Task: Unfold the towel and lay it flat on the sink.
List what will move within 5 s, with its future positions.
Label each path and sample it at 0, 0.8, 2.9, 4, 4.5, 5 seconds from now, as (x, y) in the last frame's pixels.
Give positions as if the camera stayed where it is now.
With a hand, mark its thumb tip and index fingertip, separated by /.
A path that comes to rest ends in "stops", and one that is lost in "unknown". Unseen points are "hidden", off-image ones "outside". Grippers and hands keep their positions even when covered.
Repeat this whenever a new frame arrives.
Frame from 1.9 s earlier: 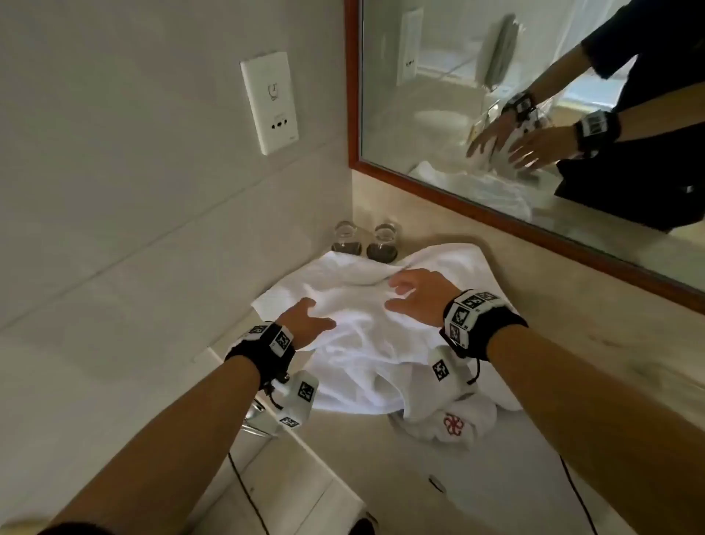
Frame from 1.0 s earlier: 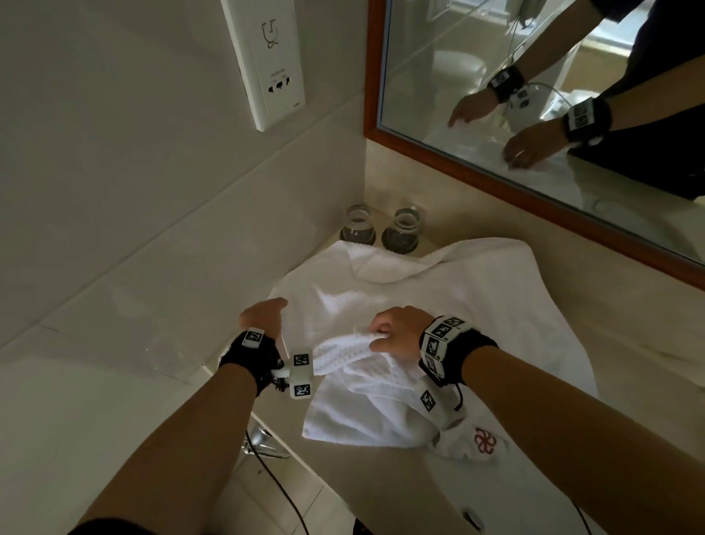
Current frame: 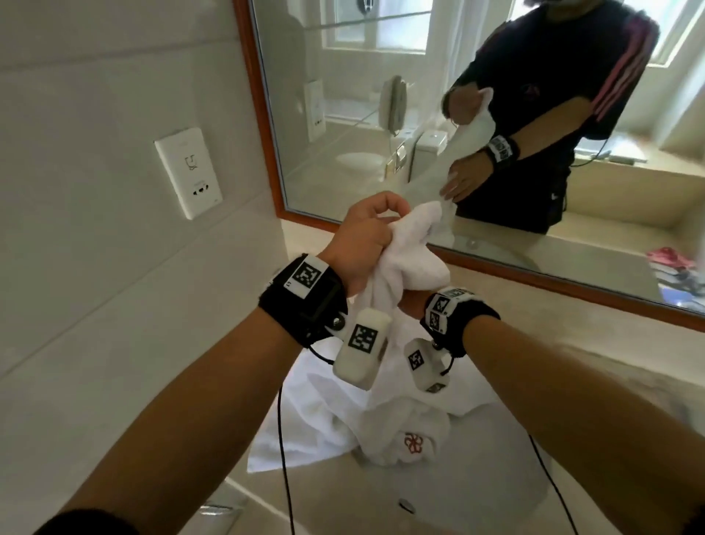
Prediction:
white textured towel: (402, 325) (596, 392) outside outside outside outside
left hand: (388, 250)/(409, 226) outside outside (615, 308)/(633, 286) (478, 465)/(475, 436) outside
right hand: (387, 283)/(388, 269) outside outside outside outside outside

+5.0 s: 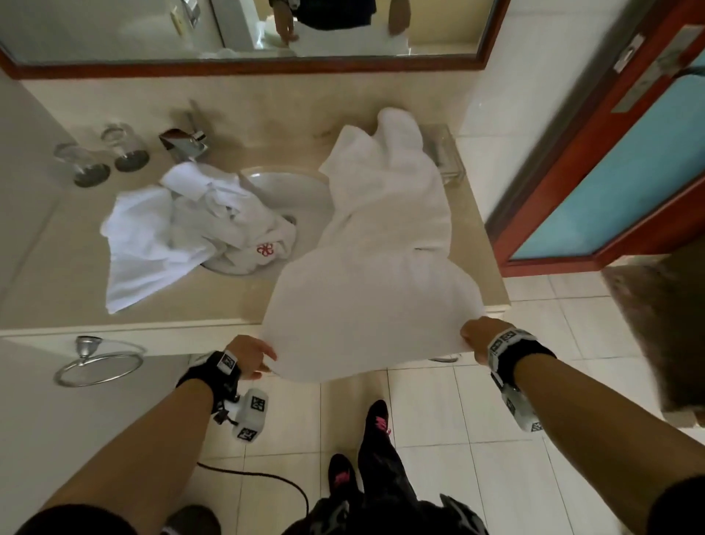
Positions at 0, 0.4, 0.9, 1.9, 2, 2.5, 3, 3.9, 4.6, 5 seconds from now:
white textured towel: (380, 259) (383, 253) (386, 242) (376, 245) (372, 248) (385, 255) (385, 255) (387, 237) (383, 208) (386, 225)
left hand: (264, 359)/(274, 354) (277, 346)/(280, 348) (294, 257)/(292, 253) (308, 232)/(301, 233) (307, 233)/(282, 232) (289, 243)/(276, 243) (343, 182)/(334, 179) (339, 167)/(342, 173) (285, 106)/(276, 112) (341, 163)/(331, 159)
right hand: (483, 347)/(472, 338) (472, 329)/(479, 329) (456, 243)/(463, 239) (424, 198)/(423, 207) (422, 196)/(428, 203) (475, 203)/(473, 202) (441, 160)/(446, 155) (432, 143)/(437, 146) (461, 109)/(470, 114) (411, 145)/(423, 126)

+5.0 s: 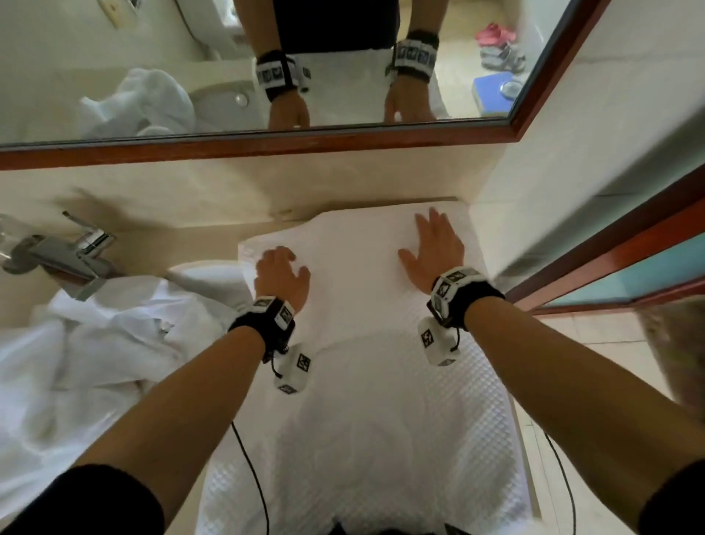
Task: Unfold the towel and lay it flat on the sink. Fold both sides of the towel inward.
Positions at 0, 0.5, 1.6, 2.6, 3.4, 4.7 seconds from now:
white textured towel: (361, 370) (361, 370) (361, 370) (361, 370) (364, 382) (374, 404)
left hand: (304, 267)/(291, 256) (313, 262)/(297, 241) (292, 261)/(269, 235) (213, 471)/(202, 487) outside outside
right hand: (403, 247)/(422, 213) (392, 260)/(404, 228) (426, 265)/(445, 235) (320, 425)/(326, 418) outside outside

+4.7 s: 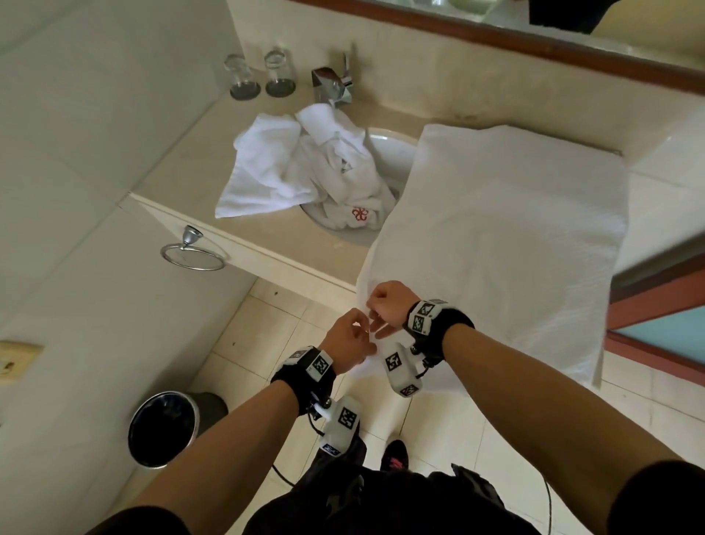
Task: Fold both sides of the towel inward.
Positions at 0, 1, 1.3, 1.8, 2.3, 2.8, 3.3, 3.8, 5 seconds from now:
white textured towel: (501, 252) (506, 265) (505, 267) (509, 279) (504, 272) (504, 272) (509, 245) (486, 227) (479, 258)
left hand: (368, 350)/(365, 333) (472, 309)/(473, 320) (499, 315)/(501, 306) (500, 332)/(503, 320) (470, 276)/(478, 273) (436, 197)/(423, 198) (436, 153)/(436, 149) (476, 91)/(485, 101) (481, 156)/(477, 174)
right hand: (372, 301)/(369, 307) (464, 343)/(462, 336) (522, 371)/(515, 343) (571, 419)/(566, 404) (540, 326)/(541, 321) (488, 184)/(487, 181) (487, 169)/(483, 170) (479, 89)/(472, 119) (563, 184)/(554, 193)

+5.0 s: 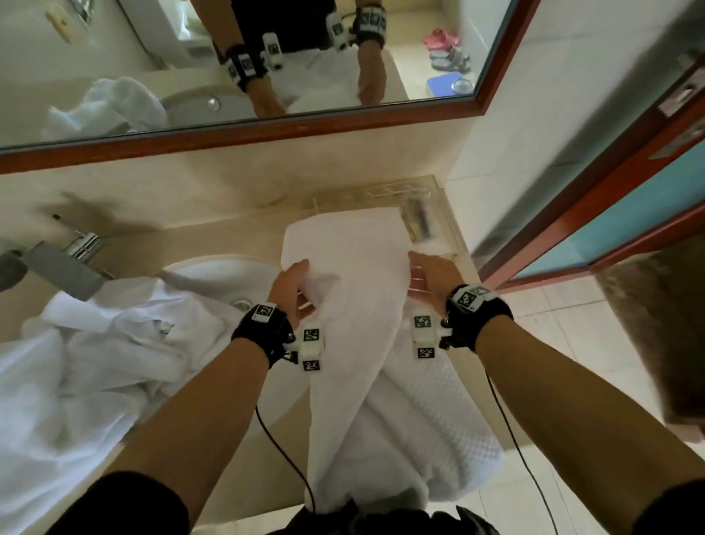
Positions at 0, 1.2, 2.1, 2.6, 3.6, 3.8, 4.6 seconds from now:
white textured towel: (369, 359) (383, 370) (373, 391) (374, 414) (370, 387) (368, 382) (372, 359)
left hand: (307, 261)/(316, 271) (304, 266)/(298, 267) (339, 496)/(330, 504) outside/(388, 515) (333, 452)/(318, 458) (323, 393)/(310, 409) (313, 280)/(314, 286)
right hand: (403, 257)/(399, 265) (434, 376)/(433, 385) (392, 530)/(388, 479) (403, 473)/(395, 467) (376, 361)/(405, 337) (374, 314)/(392, 303) (409, 263)/(409, 282)

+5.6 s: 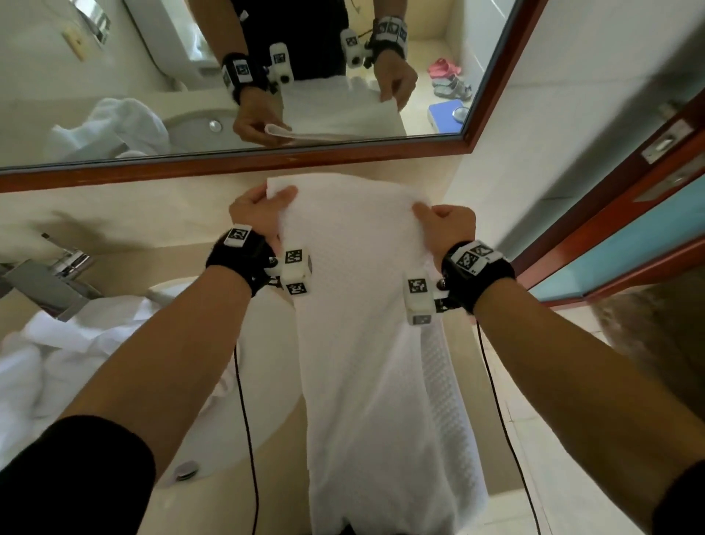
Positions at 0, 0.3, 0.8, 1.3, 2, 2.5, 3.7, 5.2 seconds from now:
white textured towel: (369, 353) (376, 360) (373, 355) (378, 371) (397, 375) (399, 371) (391, 382) (402, 471)
left hand: (297, 193)/(286, 189) (314, 241)/(295, 242) (306, 244)/(286, 236) (311, 326)/(283, 319) (373, 287)/(351, 267) (391, 304)/(367, 268) outside/(383, 525) outside
right hand: (414, 203)/(421, 222) (413, 229)/(421, 232) (406, 228)/(409, 217) (412, 363)/(424, 371) (471, 407)/(465, 410) (470, 449)/(489, 447) outside/(487, 532) outside

